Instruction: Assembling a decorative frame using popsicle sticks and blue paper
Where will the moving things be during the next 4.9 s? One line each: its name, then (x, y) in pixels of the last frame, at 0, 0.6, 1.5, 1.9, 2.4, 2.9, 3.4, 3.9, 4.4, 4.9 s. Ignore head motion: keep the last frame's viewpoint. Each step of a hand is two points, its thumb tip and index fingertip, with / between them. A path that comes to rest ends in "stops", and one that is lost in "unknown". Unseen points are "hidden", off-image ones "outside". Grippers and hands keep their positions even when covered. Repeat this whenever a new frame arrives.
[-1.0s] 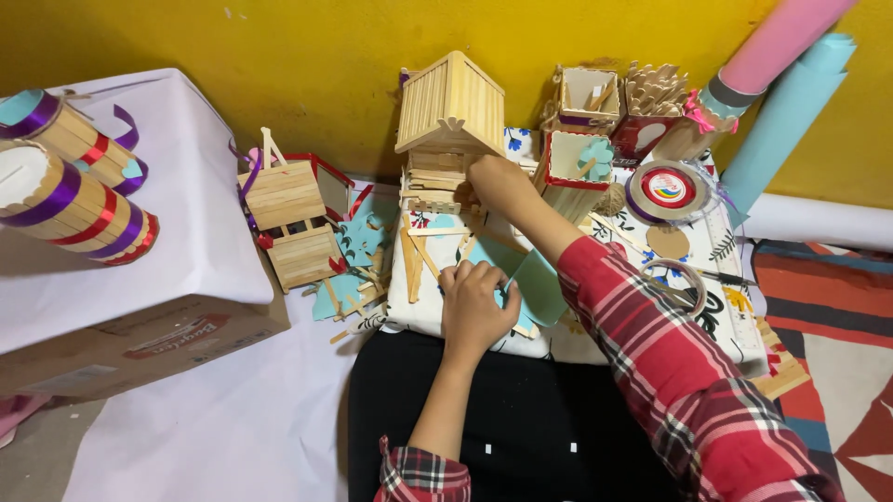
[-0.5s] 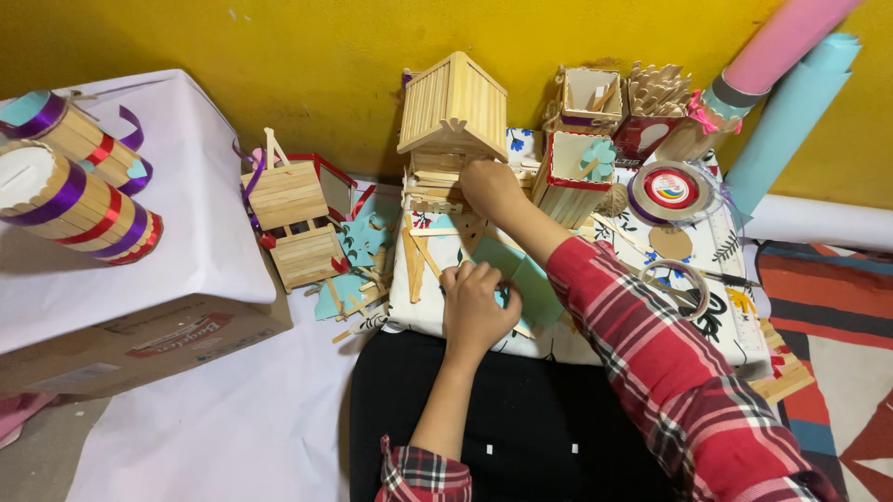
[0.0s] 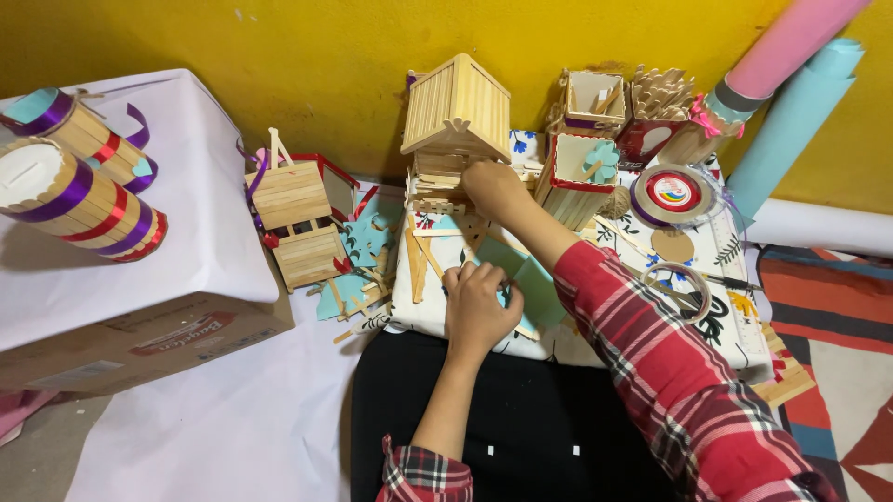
light blue paper sheet: (541, 293) (541, 293) (541, 293) (541, 293) (562, 270) (600, 280) (547, 268) (538, 266) (545, 273) (544, 276)
left hand: (514, 289)/(504, 291) (513, 285)/(505, 290) (518, 291)/(509, 301) (514, 289)/(510, 302) (521, 289)/(518, 301) (515, 271)/(509, 274) (513, 275)/(510, 249) (517, 287)/(518, 251) (523, 292)/(525, 256) (522, 293)/(523, 259)
right hand: (487, 193)/(481, 191) (470, 189)/(473, 180) (636, 288)/(637, 275) (594, 301)/(596, 291) (587, 293)/(594, 287) (609, 287)/(610, 294) (589, 295)/(596, 292) (646, 285)/(632, 281) (590, 303)/(594, 292) (592, 306)/(599, 307)

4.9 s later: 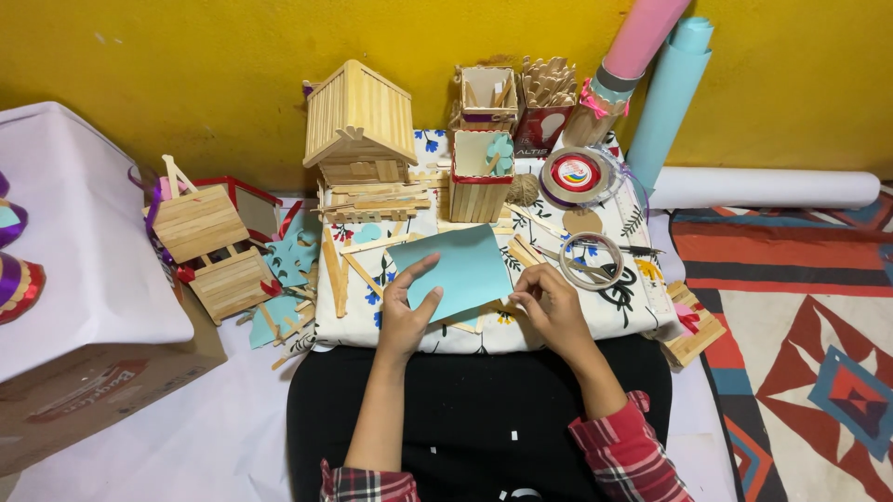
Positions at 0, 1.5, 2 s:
light blue paper sheet: (452, 272) (481, 278) (484, 274)
left hand: (441, 292)/(438, 258) (465, 301)/(467, 276) (485, 306)/(464, 275)
right hand: (509, 293)/(516, 293) (528, 304)/(507, 278) (606, 306)/(606, 302)

